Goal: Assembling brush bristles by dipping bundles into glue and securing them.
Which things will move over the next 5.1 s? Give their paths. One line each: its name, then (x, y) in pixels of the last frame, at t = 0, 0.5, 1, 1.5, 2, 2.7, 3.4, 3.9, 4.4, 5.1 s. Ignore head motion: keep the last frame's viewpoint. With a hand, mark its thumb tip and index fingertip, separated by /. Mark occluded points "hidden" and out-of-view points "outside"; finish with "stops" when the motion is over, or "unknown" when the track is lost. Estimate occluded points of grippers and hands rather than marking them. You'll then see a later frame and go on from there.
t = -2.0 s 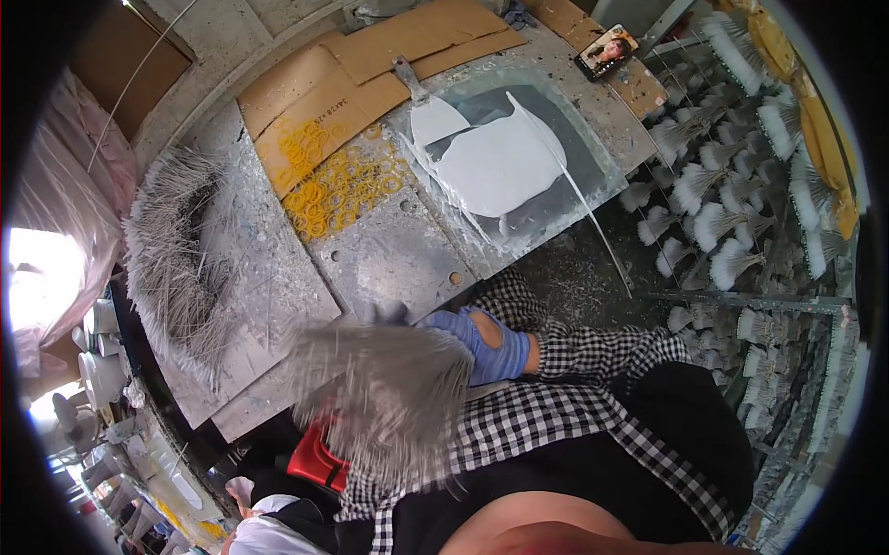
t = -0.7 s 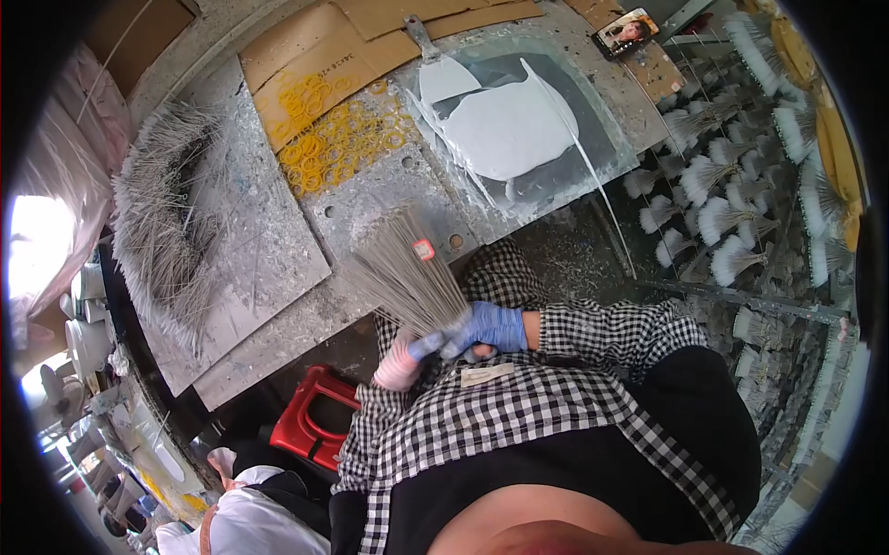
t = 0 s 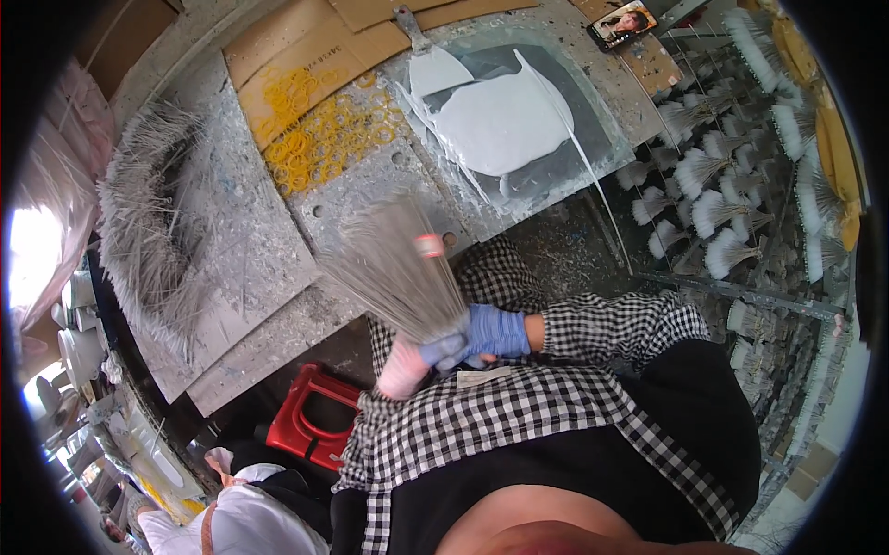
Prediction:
grey bristle bundle: (410, 280) (415, 281) (412, 287) (402, 304) (349, 241) (336, 229) (326, 219) (346, 228) (332, 211) hidden
left hand: (461, 344)/(455, 308) (441, 313)/(454, 287) (468, 328)/(446, 284) (437, 358)/(402, 213) (350, 223)/(333, 192) (335, 175)/(322, 184) (295, 186)/(293, 177) (326, 198)/(310, 180) (359, 192)/(336, 175) (383, 185)/(351, 154)
right hand: (441, 351)/(429, 340) (448, 340)/(434, 340) (444, 357)/(437, 337) (455, 362)/(424, 339) (579, 309)/(570, 285) (640, 270)/(640, 259) (663, 345)/(665, 314) (578, 446)/(558, 425) (476, 440)/(434, 407) (256, 334)/(217, 256)

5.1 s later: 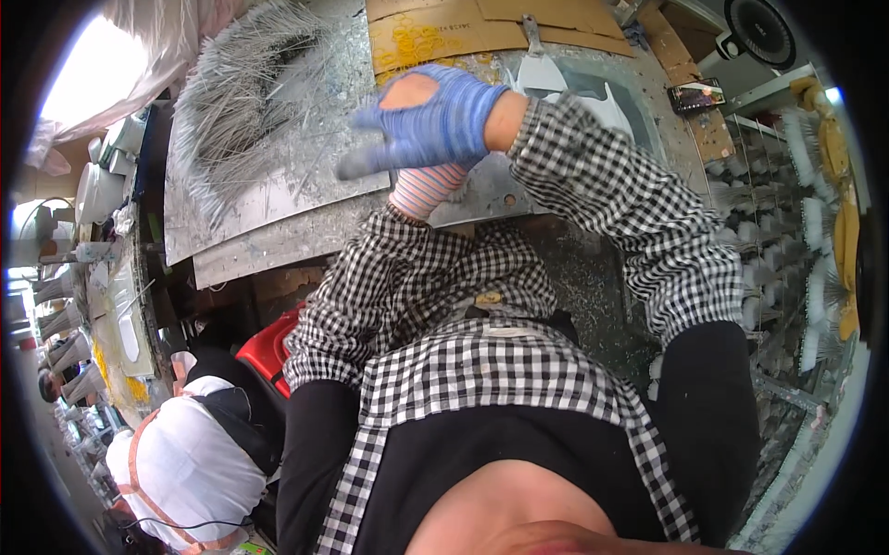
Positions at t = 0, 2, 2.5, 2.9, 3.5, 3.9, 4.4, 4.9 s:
grey bristle bundle: hidden (465, 248) (442, 268) (436, 300) (438, 186) (448, 146) (466, 130) (478, 135)
left hand: (475, 145)/(456, 111) (432, 306)/(435, 292) (431, 293)/(447, 245) (508, 309)/(510, 251) (488, 157)/(482, 114) (489, 144)/(480, 135) (513, 127)/(499, 85) (511, 127)/(492, 98)
right hand: (337, 191)/(322, 124) (476, 311)/(474, 308) (471, 331)/(459, 310) (469, 338)/(440, 296) (419, 202)/(431, 167) (431, 187)/(446, 151) (425, 191)/(438, 124) (426, 174)/(440, 135)

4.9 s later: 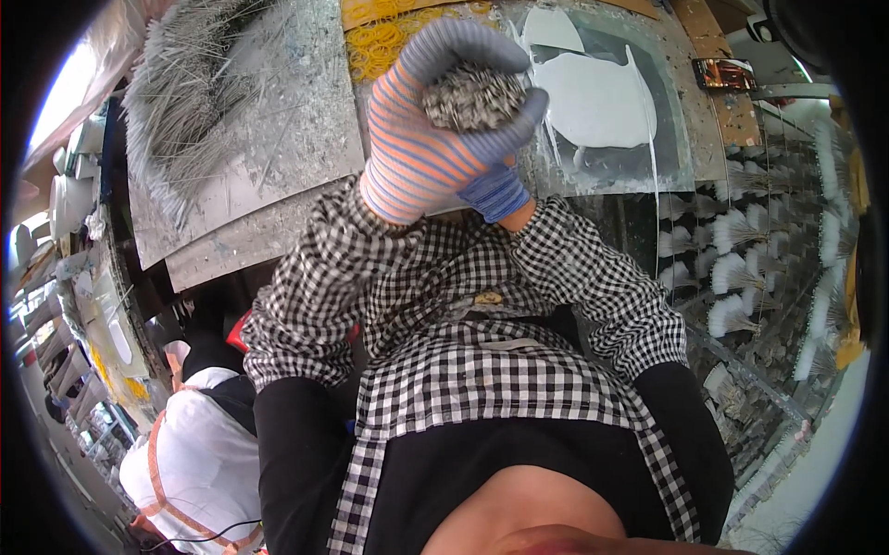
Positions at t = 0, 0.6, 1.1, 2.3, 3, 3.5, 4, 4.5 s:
grey bristle bundle: (474, 103) hidden hidden (625, 138) hidden hidden hidden hidden
left hand: (519, 98)/(496, 60) (536, 132)/(540, 94) (487, 132)/(480, 102) (480, 102)/(482, 74) (544, 131)/(567, 98) (508, 116)/(536, 102) (683, 104)/(683, 89) (672, 94)/(668, 77)
right hand: (410, 146)/(426, 98) (443, 136)/(452, 95) (449, 147)/(455, 120) (663, 114)/(638, 105) (470, 152)/(483, 106) (403, 151)/(400, 128) (572, 103)/(577, 90) (550, 98)/(561, 75)

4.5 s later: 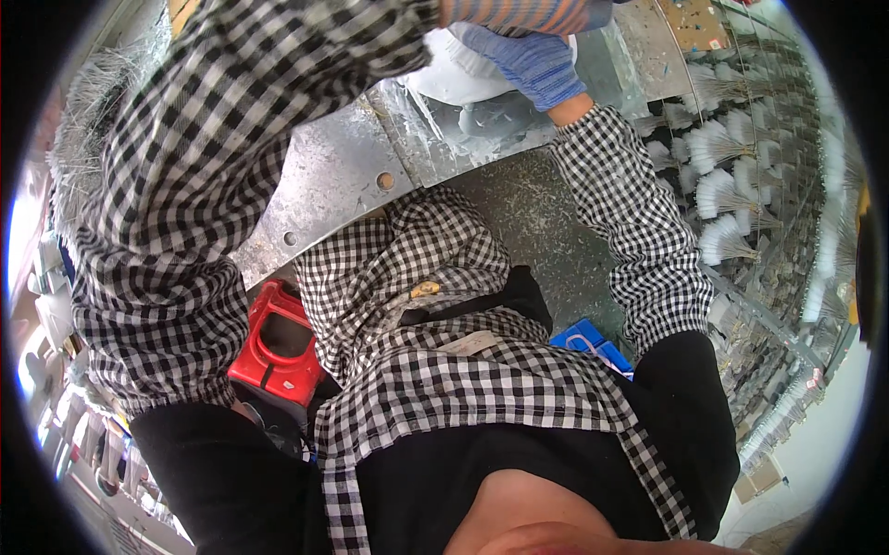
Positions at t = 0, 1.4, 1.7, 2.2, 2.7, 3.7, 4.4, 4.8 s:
grey bristle bundle: hidden (518, 46) (250, 143) (175, 183) (152, 176) (252, 192) (153, 315) (257, 324)
left hand: outside (526, 69)/outside (301, 142)/(302, 120) (209, 171)/(203, 147) (180, 129)/(180, 132) (297, 207)/(287, 187) (191, 303)/(184, 266) (236, 328)/(246, 314)
right hand: (443, 47)/(457, 15) (414, 87)/(397, 53) (337, 83)/(326, 62) (254, 74)/(257, 64) (183, 155)/(150, 178) (200, 71)/(207, 71) (123, 286)/(75, 186) (303, 191)/(300, 177)

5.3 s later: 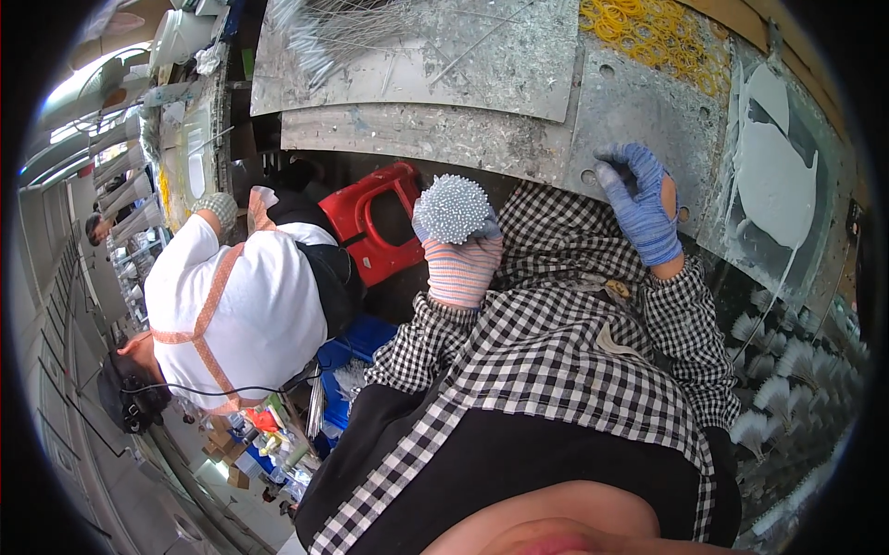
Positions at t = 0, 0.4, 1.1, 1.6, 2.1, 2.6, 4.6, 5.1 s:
grey bristle bundle: (453, 211) (453, 217) (816, 117) hidden hidden hidden hidden hidden
left hand: (432, 203)/(445, 188) (423, 203)/(444, 184) (736, 83)/(731, 47) (708, 8)/outside unknown

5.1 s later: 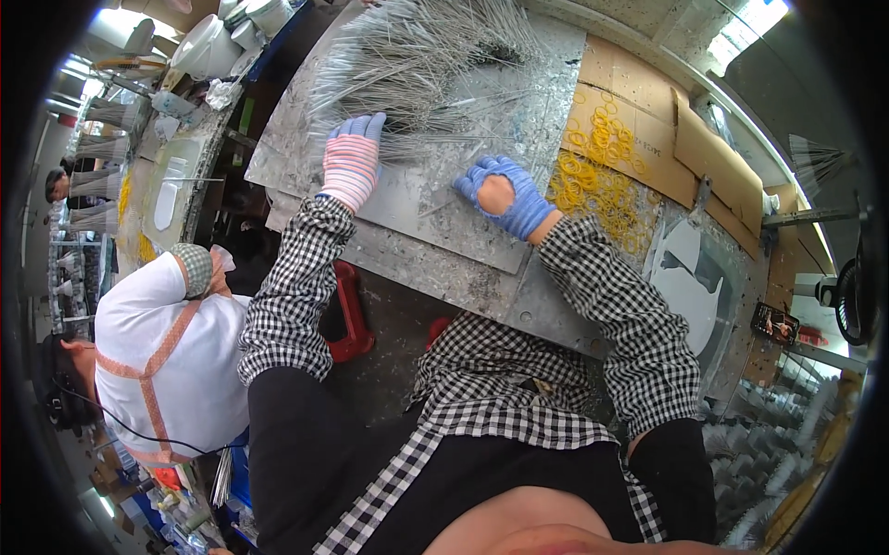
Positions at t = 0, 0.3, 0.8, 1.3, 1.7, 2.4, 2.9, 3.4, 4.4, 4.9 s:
grey bristle bundle: hidden hidden (383, 128) (374, 199) (373, 180) (374, 208) (370, 252) (367, 275) (456, 334) (554, 287)
left hand: (375, 165)/(382, 114) (377, 147)/(379, 102) (374, 139)/(376, 103) (367, 199)/(376, 173) (375, 188)/(377, 159) (375, 227)/(379, 186) (372, 265)/(370, 234) (367, 299)/(361, 271) (466, 354)/(490, 326) (535, 300)/(553, 260)
right hand: (477, 194)/(467, 185) (464, 167)/(444, 158) (388, 89)/(376, 82) (404, 93)/(376, 81) (376, 149)/(370, 145) (389, 159)/(379, 155) (409, 163)/(408, 155) (472, 257)/(472, 250) (526, 313)/(548, 266) (535, 327)/(590, 228)

